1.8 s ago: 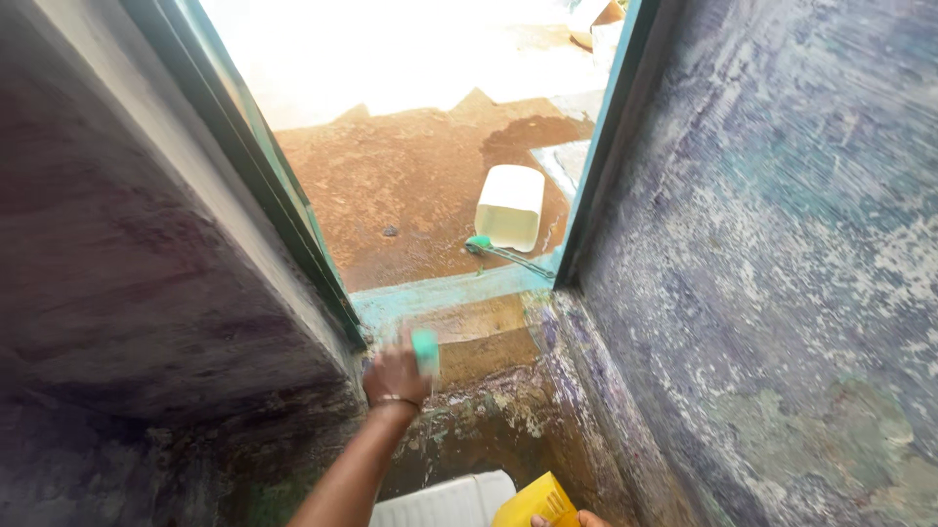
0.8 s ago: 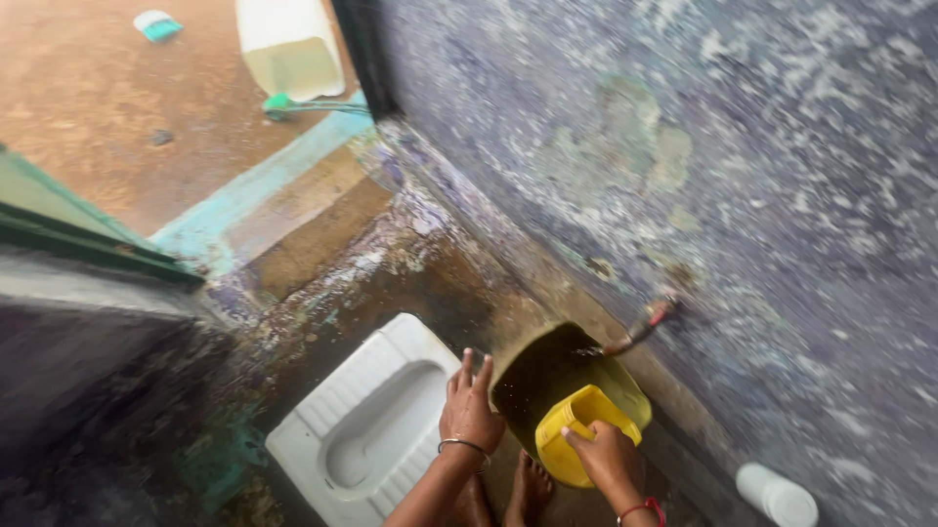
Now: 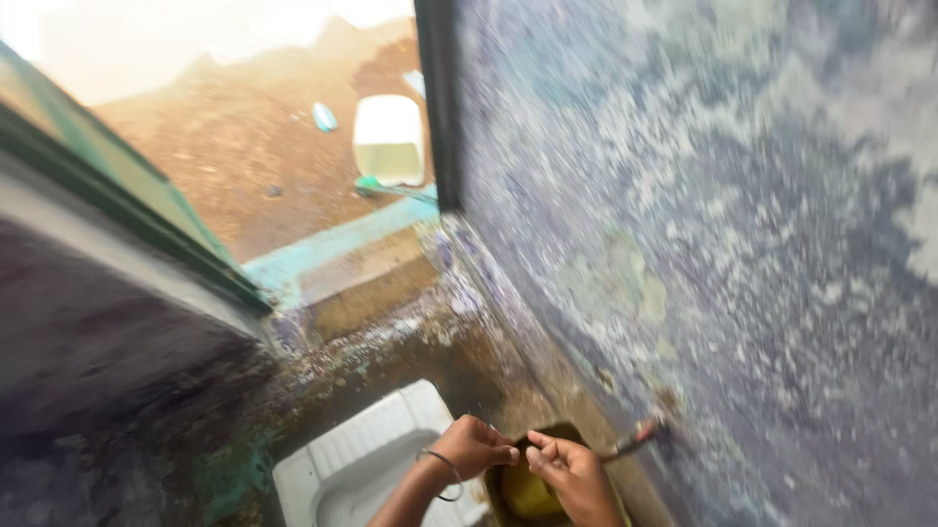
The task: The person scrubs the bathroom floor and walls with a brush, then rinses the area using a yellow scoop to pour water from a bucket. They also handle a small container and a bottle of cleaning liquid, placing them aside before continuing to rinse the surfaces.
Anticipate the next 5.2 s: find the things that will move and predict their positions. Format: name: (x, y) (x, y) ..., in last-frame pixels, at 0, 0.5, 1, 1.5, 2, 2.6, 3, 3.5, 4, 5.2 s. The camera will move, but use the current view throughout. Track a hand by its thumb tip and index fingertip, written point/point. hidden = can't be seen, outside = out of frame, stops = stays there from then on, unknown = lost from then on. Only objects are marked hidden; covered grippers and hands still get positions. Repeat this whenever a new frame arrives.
yellow plastic scoop: (531, 493) (531, 493) (531, 493) (531, 493) (531, 493) (531, 493) (531, 493) (531, 493) (531, 493) (578, 491)
tap with red handle: (645, 432) (645, 432) (645, 432) (645, 432) (645, 432) (645, 432) (645, 432) (645, 432) (645, 432) (684, 468)
left hand: (514, 457)/(501, 453) (246, 376)/(245, 407) (290, 268)/(267, 226) (298, 130)/(293, 150) (316, 46)/(344, 61) (395, 74)/(427, 35) (476, 183)/(485, 201) (430, 416)/(461, 437) (488, 412)/(524, 447) (677, 477)/(710, 464)
right hand: (528, 451)/(534, 464) (406, 415)/(423, 361) (341, 270)/(360, 228) (298, 104)/(323, 91) (297, 49)/(354, 59) (351, 17)/(380, 46) (417, 142)/(443, 149) (511, 375)/(526, 365) outside (550, 503)/(581, 520)

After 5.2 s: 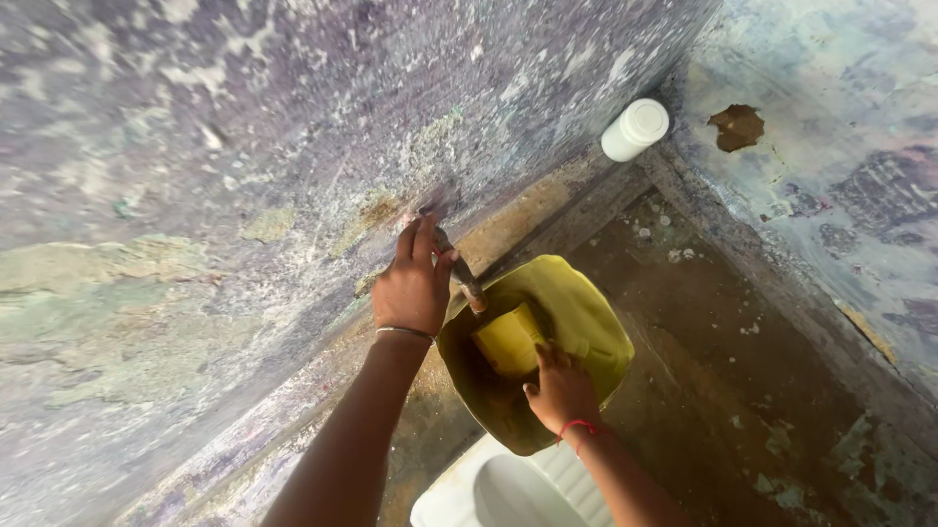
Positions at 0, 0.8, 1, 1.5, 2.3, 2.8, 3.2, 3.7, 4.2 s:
yellow plastic scoop: (509, 341) (531, 348) (532, 337) (521, 325) (527, 338) (532, 440) (481, 307) (540, 348) (520, 329)
left hand: (454, 252)/(429, 213) (482, 287)/(419, 250) (472, 343)/(433, 310) (468, 373)/(431, 335) (419, 421)/(396, 374) (336, 497)/(327, 466) (290, 474)/(288, 441) (324, 468)/(320, 432) (338, 453)/(332, 416)
right hand: (527, 386)/(538, 344) (531, 363)/(539, 362) (538, 370)/(544, 359) (527, 369)/(537, 363) (507, 392)/(530, 380) (447, 446)/(511, 421) (374, 267)/(380, 298) (499, 412)/(530, 402) (467, 396)/(506, 392)

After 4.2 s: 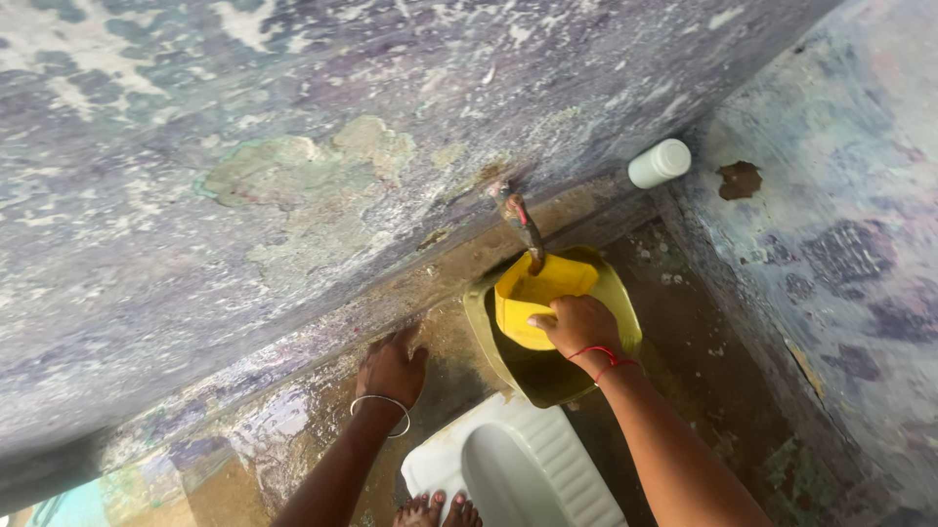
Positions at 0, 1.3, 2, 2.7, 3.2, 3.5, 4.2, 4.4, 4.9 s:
yellow plastic scoop: (542, 296) (537, 316) (537, 335) stops
tap with red handle: (519, 212) (519, 212) (519, 212) (519, 212) (503, 232) (505, 229) (511, 234) (509, 231) (519, 234)
left hand: (425, 350)/(415, 323) (496, 300)/(487, 274) (472, 203)/(513, 178) (483, 217)/(515, 196) (492, 248)/(494, 237) (499, 254)/(494, 247) (492, 256)/(490, 257) (499, 252)/(494, 252) (518, 247)/(510, 234)
right hand: (531, 321)/(559, 324) (591, 335)/(618, 317) (592, 302)/(625, 269) (524, 287)/(542, 255) (545, 296)/(546, 259) (539, 305)/(525, 281) (551, 267)/(551, 233) (555, 279)/(552, 246) (581, 297)/(580, 265)

